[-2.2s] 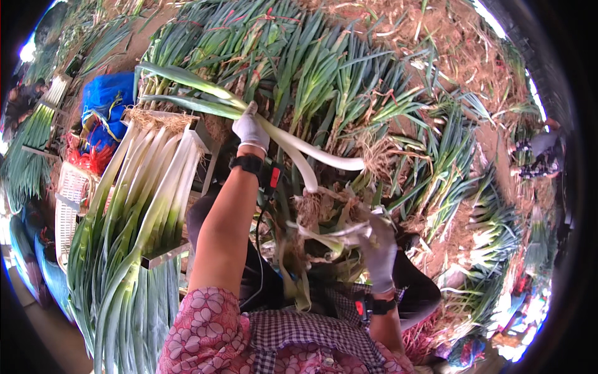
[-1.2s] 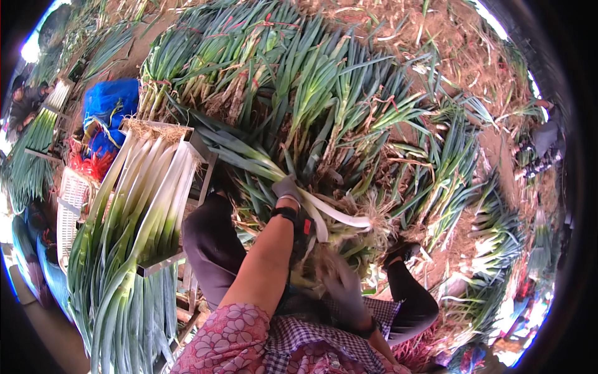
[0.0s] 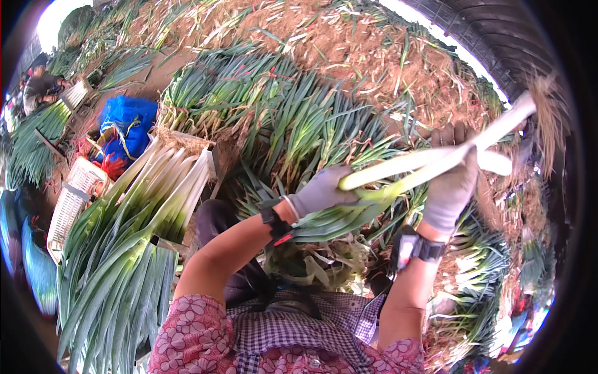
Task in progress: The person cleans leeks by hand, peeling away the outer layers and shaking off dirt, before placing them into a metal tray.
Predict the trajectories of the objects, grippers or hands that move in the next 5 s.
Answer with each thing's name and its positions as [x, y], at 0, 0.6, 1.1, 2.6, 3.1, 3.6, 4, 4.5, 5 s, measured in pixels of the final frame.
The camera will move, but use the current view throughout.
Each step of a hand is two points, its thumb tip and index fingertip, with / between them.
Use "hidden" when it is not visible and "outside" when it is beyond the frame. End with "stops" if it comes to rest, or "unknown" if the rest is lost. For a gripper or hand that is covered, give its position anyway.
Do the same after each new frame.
leek with curved white stalk: [374, 174] [364, 124] [403, 97] [119, 221] [122, 215] [107, 217] [125, 234] [120, 225] [120, 233]
long leek with bushy roots: [411, 181] [471, 163] [537, 146] [162, 227] [154, 215] [140, 228] stops
left hand: [354, 199]/[353, 180] [370, 152]/[364, 135] [390, 115]/[387, 65] [122, 221]/[118, 214] [119, 209]/[119, 190] [105, 210]/[106, 202] [122, 224]/[116, 221] [121, 216]/[116, 212] [116, 216]/[109, 220]
right hand: [476, 145]/[467, 127] [485, 136]/[482, 120] [543, 88]/[514, 45] [185, 187]/[181, 177] [167, 197]/[160, 184] [171, 195]/[161, 184] [173, 193]/[166, 186] [173, 191]/[167, 187] [150, 195]/[147, 184]

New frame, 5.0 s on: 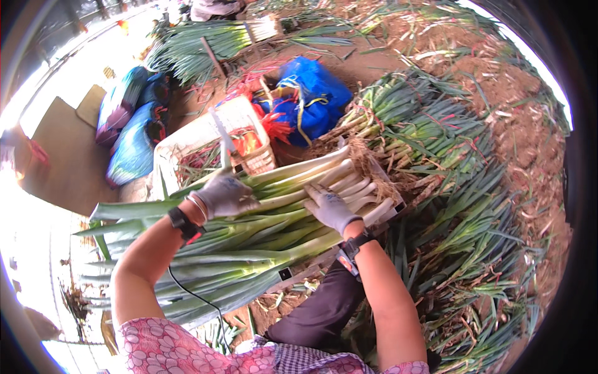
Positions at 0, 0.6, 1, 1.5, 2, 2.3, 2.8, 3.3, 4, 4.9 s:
leek with curved white stalk: [245, 205] [269, 191] [269, 191] [269, 191] [269, 191] [269, 191] hidden hidden hidden hidden
straight leek with long leaves: hidden hidden hidden hidden [485, 260] [471, 265] [472, 300] [459, 295] [452, 239] [454, 260]
left hand: [256, 205]/[245, 199] [217, 231]/[203, 226] [193, 214]/[197, 213] [226, 187]/[225, 170] [233, 198]/[228, 195] [226, 193]/[224, 189] [440, 288]/[441, 282] [463, 281]/[465, 278] [455, 221]/[454, 220] [466, 264]/[468, 256]
right hand: [305, 202]/[308, 185] [308, 202]/[310, 189] [304, 203]/[308, 188] [304, 202]/[306, 188] [375, 201]/[373, 188] [433, 286]/[440, 292] [442, 316]/[440, 312] [422, 337]/[442, 329] [420, 309]/[425, 308] [446, 287]/[447, 287]

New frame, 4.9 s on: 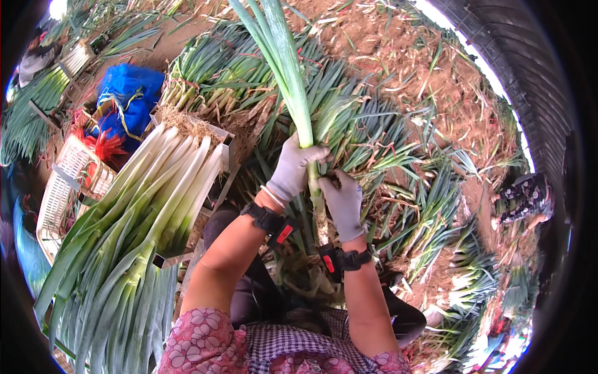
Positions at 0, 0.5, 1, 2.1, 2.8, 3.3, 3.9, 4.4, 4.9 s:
straight leek with long leaves: [308, 150] [306, 162] [309, 165] [307, 167] [308, 167] [307, 159] [309, 155] [299, 155] [306, 152]
left hand: [324, 146]/[323, 138] [316, 156]/[327, 136] [321, 166]/[328, 146] [312, 159]/[323, 140] [314, 151]/[322, 137] [312, 141]/[313, 135] [315, 142]/[315, 138] [302, 127]/[297, 124] [310, 139]/[305, 132]
right hand: [324, 178]/[327, 179] [329, 188]/[330, 184] [321, 186]/[324, 180] [312, 199]/[319, 188] [317, 202]/[321, 194] [327, 205]/[336, 183] [313, 198]/[321, 193] [347, 230]/[353, 216] [320, 195]/[325, 189]

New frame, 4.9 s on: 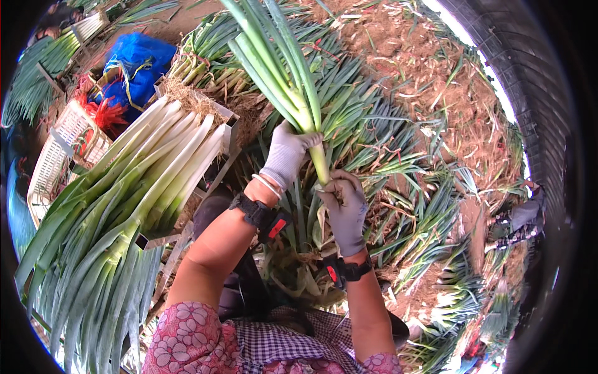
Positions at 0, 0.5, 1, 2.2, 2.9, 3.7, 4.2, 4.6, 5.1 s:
straight leek with long leaves: [315, 145] [306, 142] [308, 144] [305, 141] [293, 158] [285, 156] [308, 172] [307, 162] [293, 141]
left hand: [322, 132]/[317, 124] [309, 117]/[302, 104] [311, 120]/[307, 110] [319, 131]/[319, 136] [306, 158]/[303, 162] [297, 161]/[290, 166] [320, 183]/[311, 184] [292, 130]/[301, 130] [279, 119]/[293, 116]
right hand: [323, 193]/[329, 188] [335, 275]/[338, 275] [322, 182]/[325, 183] [326, 229]/[323, 225] [340, 285]/[337, 286] [332, 275]/[325, 276] [313, 241]/[322, 221] [352, 264]/[353, 246] [342, 180]/[344, 178]

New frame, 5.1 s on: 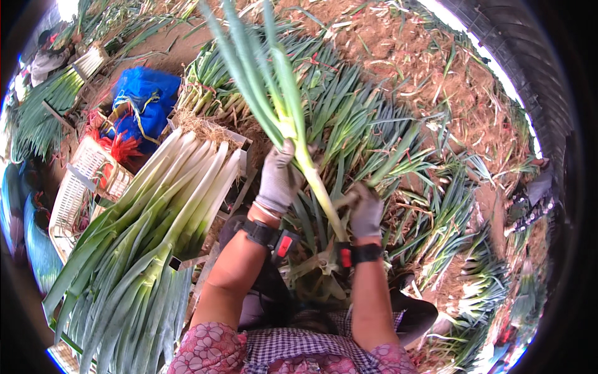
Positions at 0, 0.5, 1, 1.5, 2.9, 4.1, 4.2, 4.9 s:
straight leek with long leaves: [304, 159] [308, 166] [320, 173] [272, 155] [252, 165] [97, 225] [99, 222] [113, 211]
left hand: [289, 141]/[301, 136] [287, 151]/[297, 142] [305, 157]/[313, 145] [225, 134]/[237, 114] [287, 221]/[291, 207] [95, 233]/[96, 226] [96, 233]/[97, 225] [106, 229]/[113, 227]
right hand: [354, 188]/[356, 185] [315, 197]/[321, 191] [333, 198]/[342, 192] [421, 223]/[422, 221] [358, 150]/[336, 150] [272, 168]/[270, 159] [270, 168]/[268, 160] [171, 168]/[161, 148]

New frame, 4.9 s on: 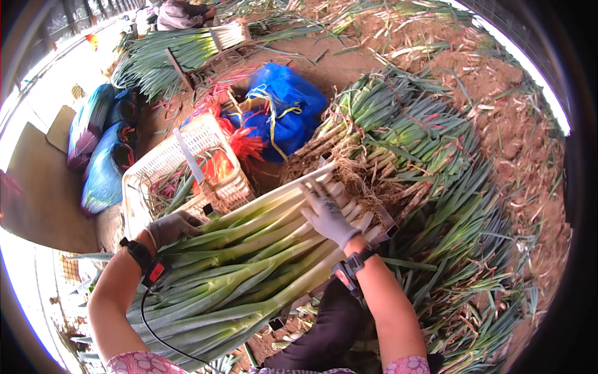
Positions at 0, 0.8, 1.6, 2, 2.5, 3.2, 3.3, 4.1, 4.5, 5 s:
straight leek with long leaves: [220, 223] [242, 209] [242, 209] [242, 209] hidden hidden hidden hidden hidden hidden
leek with broad fanned leaves: hidden hidden [480, 306] [479, 298] [507, 285] [498, 348] [493, 363] [475, 323] [480, 333] [455, 310]
left hand: [201, 234]/[208, 232] [210, 223]/[209, 223] [435, 318]/[437, 312] [426, 323]/[427, 318] [419, 325]/[420, 319] [451, 319]/[448, 313] [462, 296]/[463, 298] [456, 259]/[454, 263] [463, 276]/[460, 271] [449, 256]/[449, 263]
right hand: [303, 208]/[301, 183] [329, 221]/[330, 203] [373, 336]/[383, 324] [423, 298]/[437, 298] [441, 294]/[443, 289] outside outside outside/[399, 364] [422, 330]/[436, 322] [418, 321]/[422, 316]

